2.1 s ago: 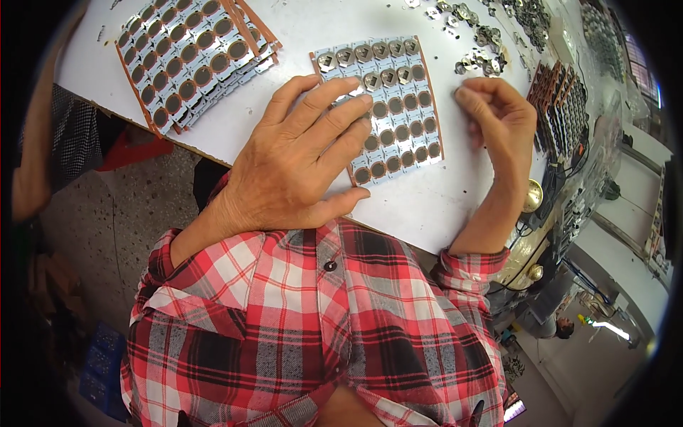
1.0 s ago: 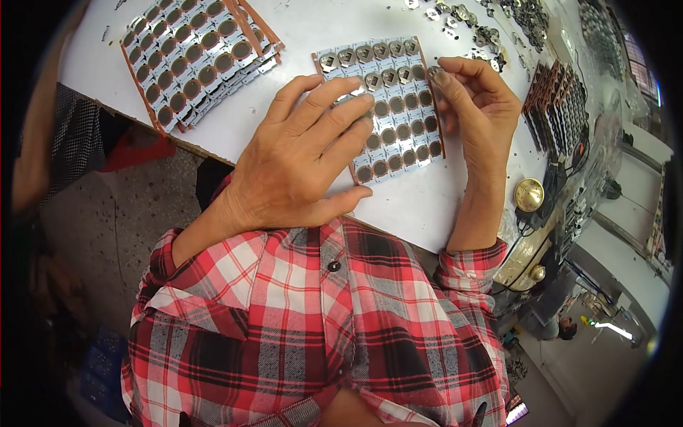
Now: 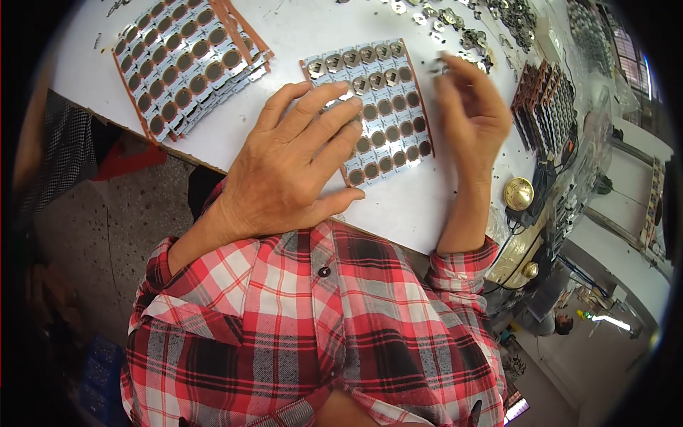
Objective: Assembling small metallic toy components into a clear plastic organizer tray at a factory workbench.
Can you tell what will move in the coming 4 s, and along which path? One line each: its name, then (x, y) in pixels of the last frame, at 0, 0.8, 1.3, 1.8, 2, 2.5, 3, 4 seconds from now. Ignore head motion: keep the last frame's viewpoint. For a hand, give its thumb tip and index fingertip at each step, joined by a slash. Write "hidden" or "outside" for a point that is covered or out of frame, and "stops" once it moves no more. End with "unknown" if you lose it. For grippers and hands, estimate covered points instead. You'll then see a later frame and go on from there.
small round metal contact plate: (439, 68) (421, 71) (437, 74) (404, 83) stops
small round metal contact plate: hidden hidden hidden hidden hidden hidden (437, 40) (407, 88)
right hand: (443, 79)/(446, 61) (433, 78)/(427, 61) (448, 72)/(442, 68) (419, 85)/(415, 75) (417, 84)/(413, 75) (413, 85)/(414, 76) (444, 54)/(443, 39) (428, 90)/(414, 59)

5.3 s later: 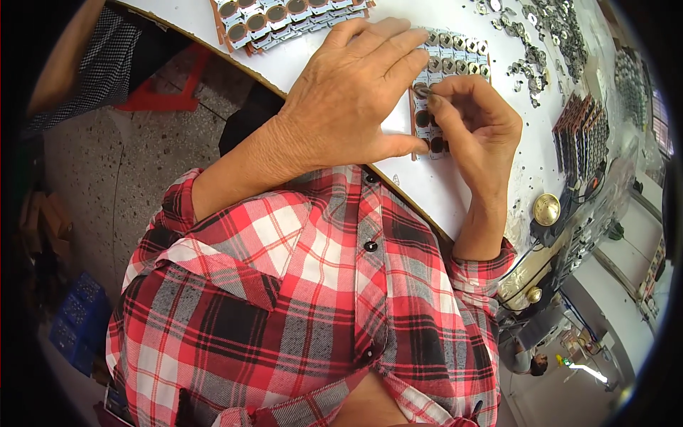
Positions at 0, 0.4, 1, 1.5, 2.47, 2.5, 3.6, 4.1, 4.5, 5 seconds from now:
small round metal contact plate: hidden hidden hidden hidden (515, 94) (515, 96) (476, 92) (467, 88) (450, 88) (439, 88)
left hand: (415, 120)/(425, 44) (413, 98)/(431, 39) (422, 130)/(429, 54) (405, 128)/(436, 55) (411, 120)/(441, 54) (414, 118)/(447, 53) (454, 94)/(459, 87) (429, 129)/(436, 51) (433, 144)/(453, 50) (435, 143)/(451, 48)
right hand: (433, 95)/(436, 89) (441, 94)/(436, 86) (431, 95)/(430, 90) (502, 83)/(503, 71) (530, 95)/(523, 81) (531, 96)/(523, 81) (490, 95)/(475, 85) (470, 86)/(465, 80) (450, 88)/(453, 78) (443, 88)/(446, 83)

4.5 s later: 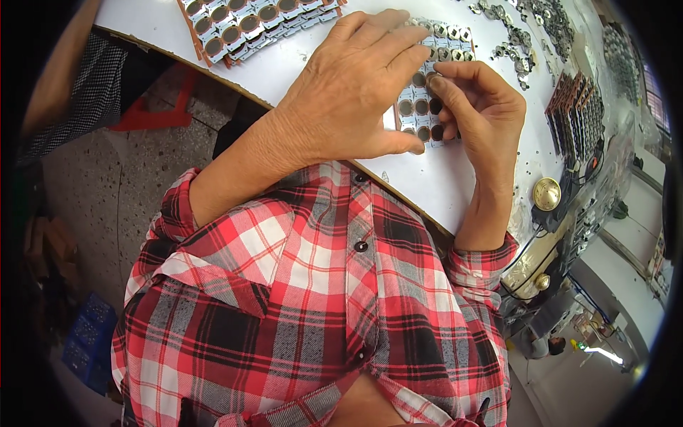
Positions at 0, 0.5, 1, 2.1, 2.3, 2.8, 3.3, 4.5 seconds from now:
small round metal contact plate: (432, 79) (421, 80) stops
left hand: (420, 137)/(430, 40) (422, 136)/(428, 38) (405, 130)/(432, 47) (408, 121)/(431, 50) (410, 135)/(426, 50) (402, 110)/(414, 45) (401, 132)/(431, 52) (401, 126)/(426, 52)
right hand: (433, 79)/(435, 68) (426, 80)/(429, 74) (425, 87)/(424, 80) (427, 89)/(425, 79) (427, 89)/(427, 77) (426, 88)/(427, 80) (448, 76)/(451, 61) (509, 79)/(507, 74)

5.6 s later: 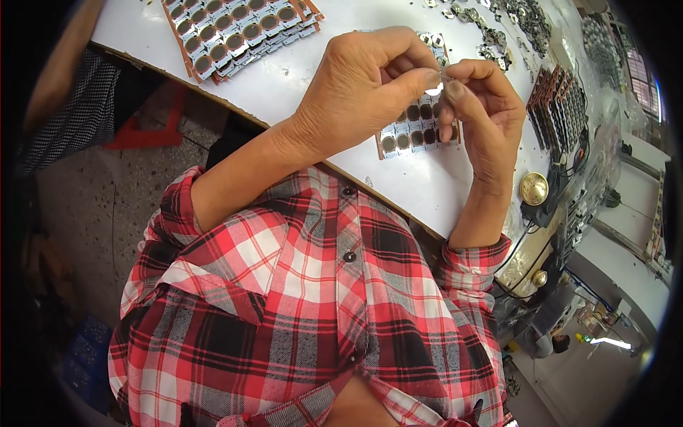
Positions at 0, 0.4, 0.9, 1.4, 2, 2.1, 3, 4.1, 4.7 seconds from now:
small round metal contact plate: (434, 85) (442, 81) (425, 65) (429, 72) (401, 89) (400, 90) (398, 91) (412, 84) (412, 84)
small round metal contact plate: (442, 79) (445, 81) (458, 70) (433, 79) (425, 85) (420, 86) (410, 88) (435, 85) (430, 87)
left hand: (428, 85)/(431, 74) (429, 84)/(432, 75) (416, 76)/(444, 67) (419, 77)/(422, 65) (382, 128)/(396, 118) (381, 133)/(394, 122) (386, 133)/(396, 122) (382, 104)/(395, 62) (388, 134)/(404, 73)
right hand: (452, 83)/(447, 70) (447, 77)/(440, 69) (466, 67)/(450, 55) (440, 82)/(428, 70) (430, 83)/(426, 68) (426, 86)/(424, 72) (421, 91)/(419, 76) (445, 84)/(435, 71) (439, 88)/(438, 78)

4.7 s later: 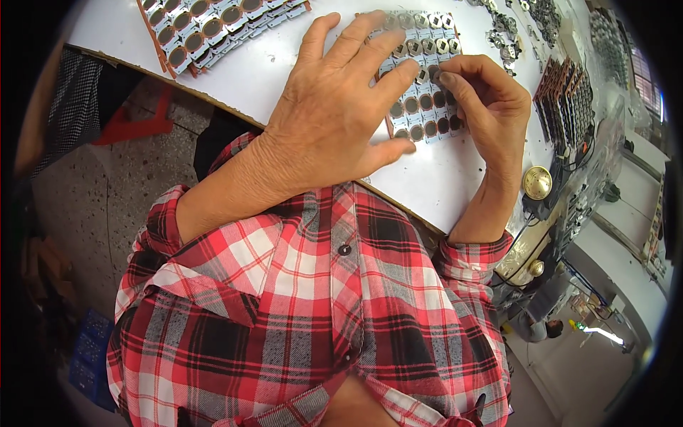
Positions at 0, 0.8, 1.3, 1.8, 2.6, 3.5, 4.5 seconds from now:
small round metal contact plate: hidden (505, 55) (508, 74) (505, 78) (474, 73) (482, 73) (444, 71)
left hand: (388, 123)/(407, 59) (381, 142)/(405, 65) (381, 140)/(405, 63) (381, 139)/(405, 63) (384, 140)/(406, 63) (385, 142)/(406, 64) (385, 144)/(418, 76)
right hand: (445, 75)/(444, 64) (498, 68)/(498, 57) (508, 76)/(507, 78) (510, 80)/(506, 60) (477, 71)/(478, 61) (490, 76)/(478, 58) (447, 73)/(447, 61)

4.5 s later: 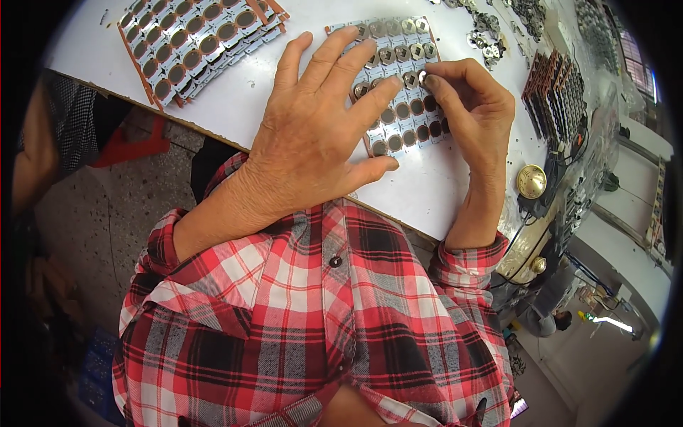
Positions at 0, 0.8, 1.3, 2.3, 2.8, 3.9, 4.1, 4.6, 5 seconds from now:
small round metal contact plate: hidden (488, 73) (500, 70) (394, 105) (447, 78) (442, 74) (443, 76) (448, 77) (448, 78)
left hand: (373, 157)/(399, 87) (367, 156)/(392, 85) (366, 156)/(392, 84) (369, 116)/(373, 100) (364, 123)/(369, 93) (366, 153)/(391, 92) stops
right hand: (431, 80)/(429, 68) (488, 75)/(489, 71) (506, 72)/(499, 67) (414, 99)/(401, 91) (460, 76)/(449, 60) (454, 71)/(449, 60) (452, 72)/(449, 62) (453, 76)/(446, 69) (459, 76)/(451, 72)

